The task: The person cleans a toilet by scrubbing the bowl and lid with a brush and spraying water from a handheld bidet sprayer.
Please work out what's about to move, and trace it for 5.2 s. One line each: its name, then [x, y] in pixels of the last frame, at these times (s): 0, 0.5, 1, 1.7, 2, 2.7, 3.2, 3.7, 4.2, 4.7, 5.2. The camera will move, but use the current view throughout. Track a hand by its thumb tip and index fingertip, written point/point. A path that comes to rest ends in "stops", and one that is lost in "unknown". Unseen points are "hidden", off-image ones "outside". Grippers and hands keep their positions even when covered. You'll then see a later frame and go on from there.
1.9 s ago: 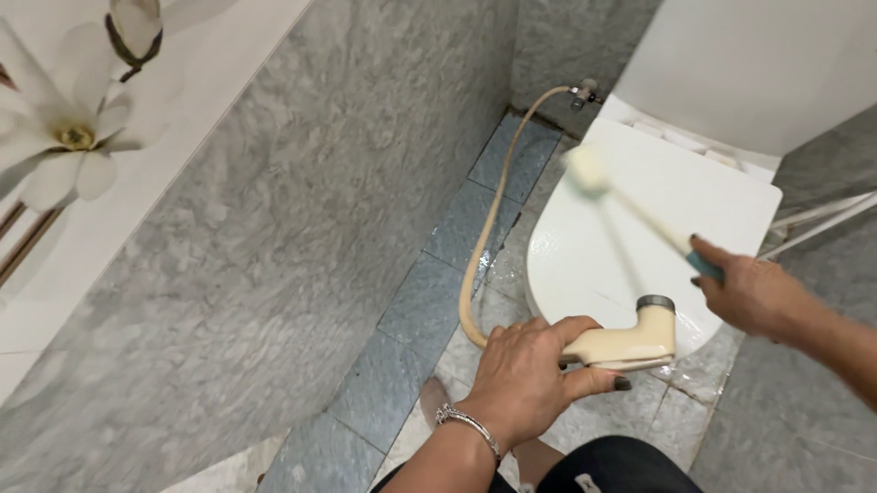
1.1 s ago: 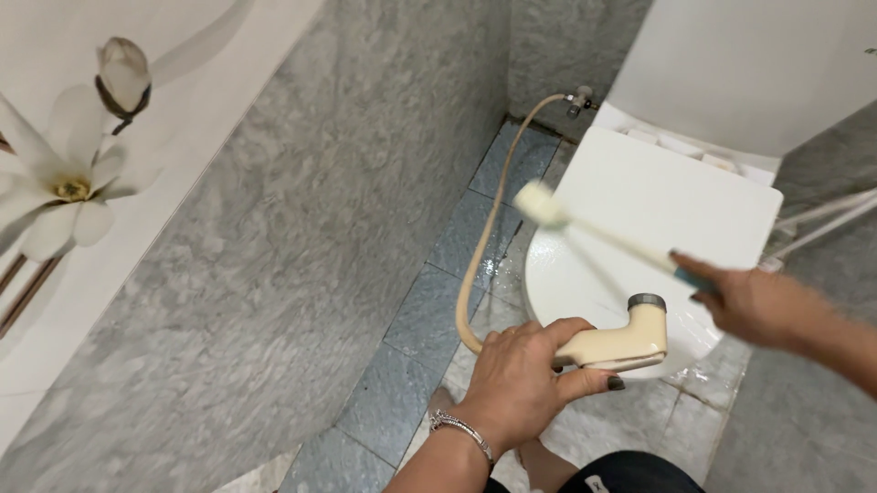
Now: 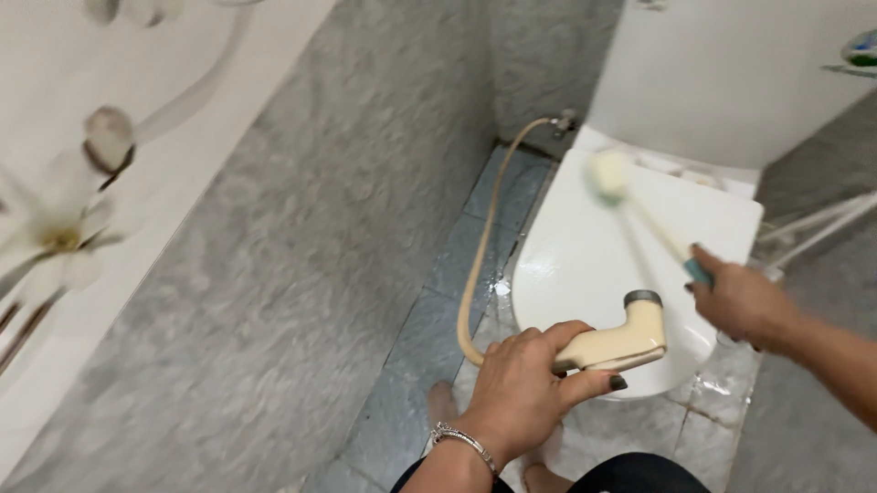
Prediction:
cream handheld bidet sprayer: [617, 345] [610, 351] [586, 335] [593, 334] [602, 329] [585, 345] [577, 361] [613, 389] [643, 411] [652, 411] [712, 383]
cream and teal scrub brush: [655, 226] [670, 274] [706, 288] [781, 310] [716, 262] [715, 370] [695, 418] [637, 445] [685, 373] [675, 385] [733, 306]
left hand: [621, 388]/[597, 353] [610, 386]/[589, 351] [581, 367]/[569, 345] [587, 364]/[574, 339] [593, 362]/[579, 337] [571, 372]/[570, 347] [561, 385]/[560, 362] [599, 407]/[589, 369] [614, 425]/[608, 408] [632, 426]/[618, 393] [684, 398]/[677, 378]
right hand: [708, 291]/[720, 251] [733, 349]/[736, 316] [753, 374]/[758, 338] [820, 392]/[837, 368] [733, 329]/[741, 305] [702, 445]/[727, 416] outside/[694, 482] outside [650, 449]/[685, 426] outside/[648, 475] [712, 334]/[699, 345]

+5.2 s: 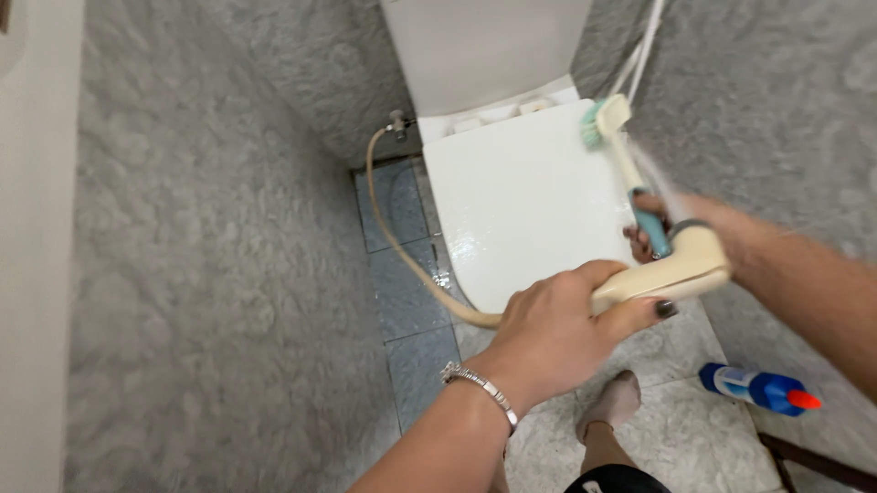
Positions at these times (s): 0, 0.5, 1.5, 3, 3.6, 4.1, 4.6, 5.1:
cream handheld bidet sprayer: [669, 277] [646, 235] [599, 257] [586, 299] [568, 308] [567, 310] [610, 280] [544, 245]
cream and teal scrub brush: [629, 170] [616, 163] [653, 170] [583, 178] [607, 225] [609, 221] [564, 149] [517, 167]
left hand: [660, 313]/[639, 287] [640, 270]/[615, 252] [600, 290]/[570, 263] [575, 340]/[561, 316] [565, 344]/[542, 318] [564, 347]/[540, 320] [596, 324]/[586, 297] [537, 279]/[519, 253]
right hand: [631, 204]/[629, 218] [642, 231]/[643, 231] [688, 242]/[690, 201] [597, 223]/[591, 222] [640, 300]/[646, 263] [629, 296]/[641, 259] [588, 177]/[586, 192] [572, 182]/[565, 184]

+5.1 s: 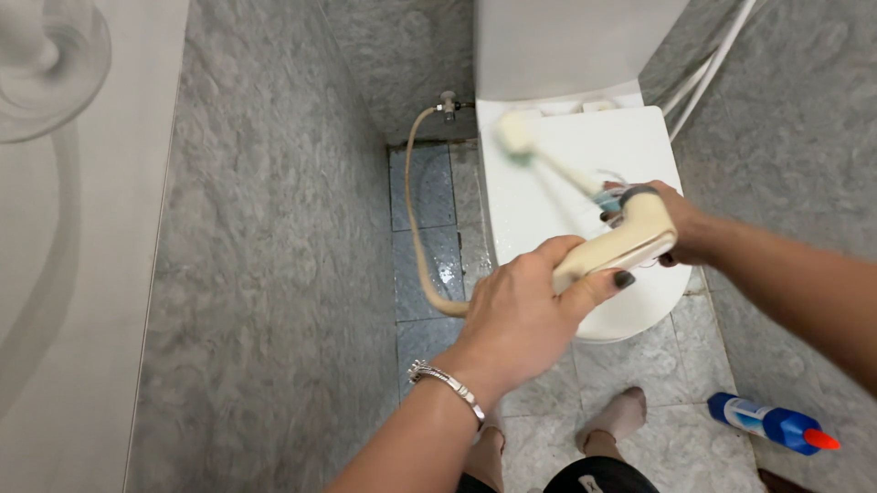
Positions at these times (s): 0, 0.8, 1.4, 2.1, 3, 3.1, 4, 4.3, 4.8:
cream handheld bidet sprayer: [623, 248] [591, 250] [605, 255] [592, 265] [603, 304] [605, 310] [579, 349] [605, 353] [648, 345]
cream and teal scrub brush: [569, 173] [568, 164] [572, 161] [656, 180] [555, 247] [581, 243] [647, 278] [579, 268] [599, 221]
left hand: [616, 279]/[588, 252] [590, 281]/[562, 259] [606, 285]/[573, 269] [591, 296]/[566, 275] [597, 337]/[579, 315] [602, 347]/[584, 327] [580, 382]/[558, 354] [603, 388]/[579, 361] [635, 384]/[612, 340]
right hand: [622, 197]/[612, 199] [600, 187]/[596, 210] [607, 209]/[606, 183] [650, 232]/[656, 214] [616, 318]/[620, 311] [634, 314]/[631, 278] [656, 354]/[664, 322] [622, 363]/[630, 319] [613, 272]/[608, 285]

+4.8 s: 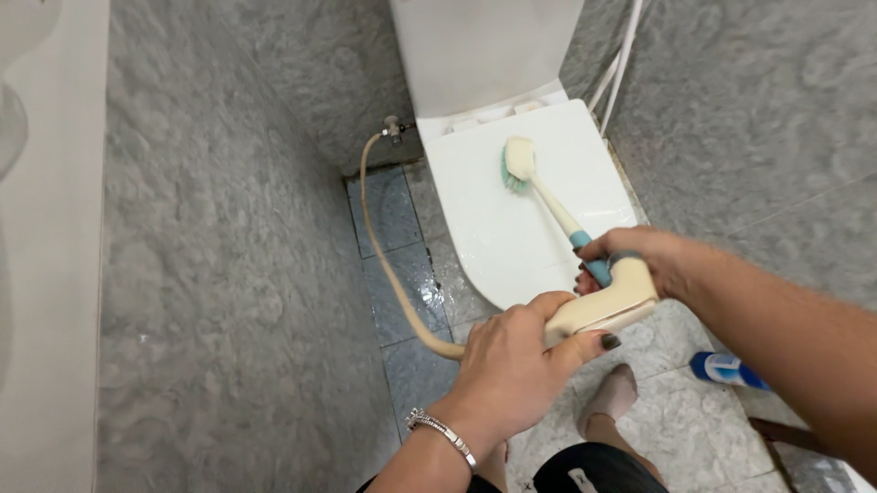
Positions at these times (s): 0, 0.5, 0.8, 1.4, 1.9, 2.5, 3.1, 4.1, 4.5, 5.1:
cream handheld bidet sprayer: [608, 305] [613, 312] [601, 343] [588, 411] [590, 414] [623, 418] [657, 436] [619, 448] [609, 440] [572, 406]
cream and teal scrub brush: [555, 208] [556, 202] [556, 250] [591, 332] [562, 324] [634, 353] [670, 372] [668, 358] [606, 351] [576, 306]
left hand: [603, 342]/[580, 309] [603, 349]/[581, 316] [597, 379]/[571, 345] [595, 453]/[555, 408] [596, 462]/[558, 414] [629, 462]/[589, 405] [662, 480]/[621, 424] [622, 488]/[588, 444] [611, 483]/[575, 434] [579, 446]/[545, 407]
right hand: [579, 252]/[578, 265] [575, 239]/[576, 249] [632, 308]/[617, 284] [647, 407]/[638, 355] [643, 409]/[631, 359] [681, 441]/[671, 387] [722, 474]/[717, 420] [733, 464]/[726, 410] [673, 430]/[661, 378] [635, 363]/[620, 316]

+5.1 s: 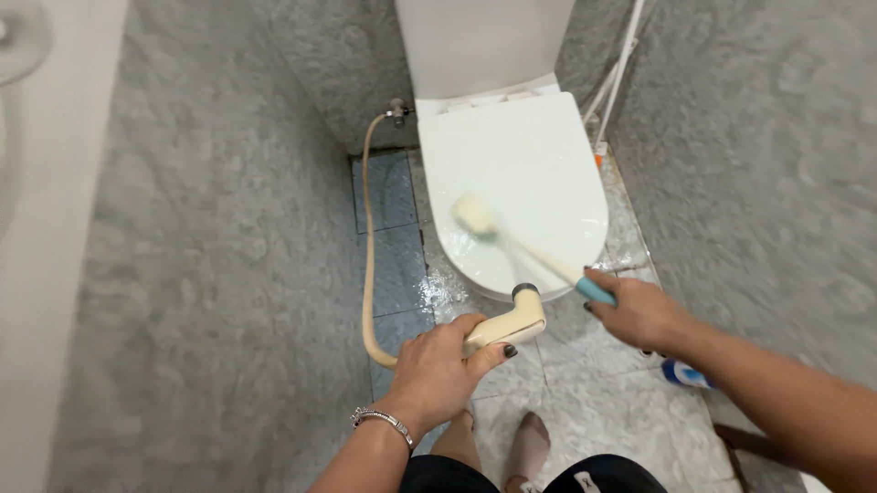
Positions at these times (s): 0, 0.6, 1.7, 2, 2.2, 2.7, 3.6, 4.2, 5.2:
cream handheld bidet sprayer: [511, 325] [489, 255] [492, 150] [515, 137] [549, 154] [566, 170] [501, 275] [559, 325] [573, 345]
cream and teal scrub brush: [540, 256] [548, 182] [557, 129] [533, 149] [538, 137] [544, 120] [580, 204] [601, 255] [607, 262]
left hand: [509, 353]/[490, 328] [483, 281]/[471, 267] [492, 160]/[485, 171] [510, 151]/[503, 157] [536, 175]/[532, 178] [552, 195]/[547, 196] [498, 296]/[485, 287] [556, 353]/[531, 319] [567, 377]/[547, 336]
right hand: [585, 308]/[581, 269] [572, 231]/[578, 203] [568, 159]/[569, 161] [567, 189]/[576, 201] [576, 178]/[579, 171] [588, 156]/[592, 148] [614, 267]/[614, 238] [627, 327]/[638, 285] [633, 343]/[643, 323]

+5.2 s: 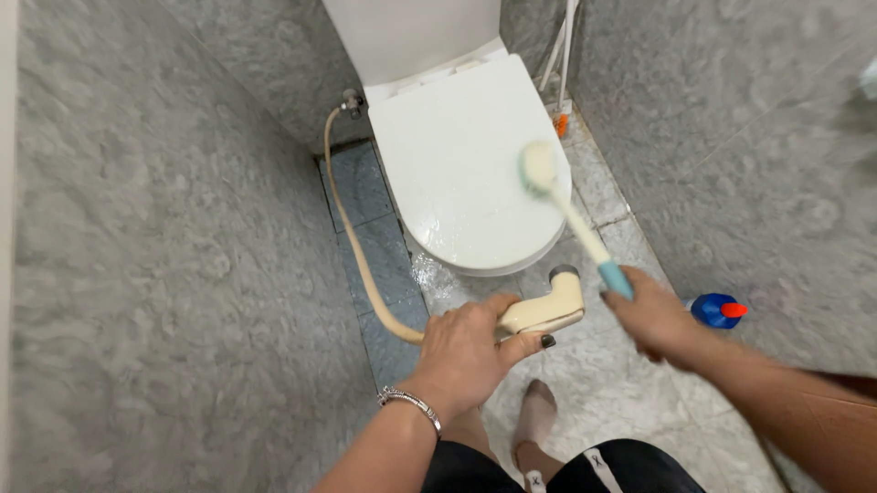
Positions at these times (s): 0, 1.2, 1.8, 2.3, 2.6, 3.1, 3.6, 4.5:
cream handheld bidet sprayer: [545, 311] [519, 244] [516, 245] [488, 189] [468, 148] [473, 85] [479, 72] [464, 17]
cream and teal scrub brush: [577, 223] [597, 184] [597, 188] [622, 49] outside outside outside outside
white toilet lid: [470, 160] [470, 160] [489, 160] [469, 68] [474, 13] outside outside outside
left hand: [543, 342]/[521, 306] [519, 265]/[502, 252] [514, 265]/[499, 254] [485, 213]/[472, 194] [469, 164]/[453, 157] [472, 100]/[455, 111] [481, 84]/[460, 97] [474, 25]/[468, 44]
right hand: [611, 299]/[619, 278] [571, 209]/[568, 213] [571, 213]/[573, 211] [583, 101]/[588, 111] outside/[590, 6] outside outside [606, 68]/[606, 56]

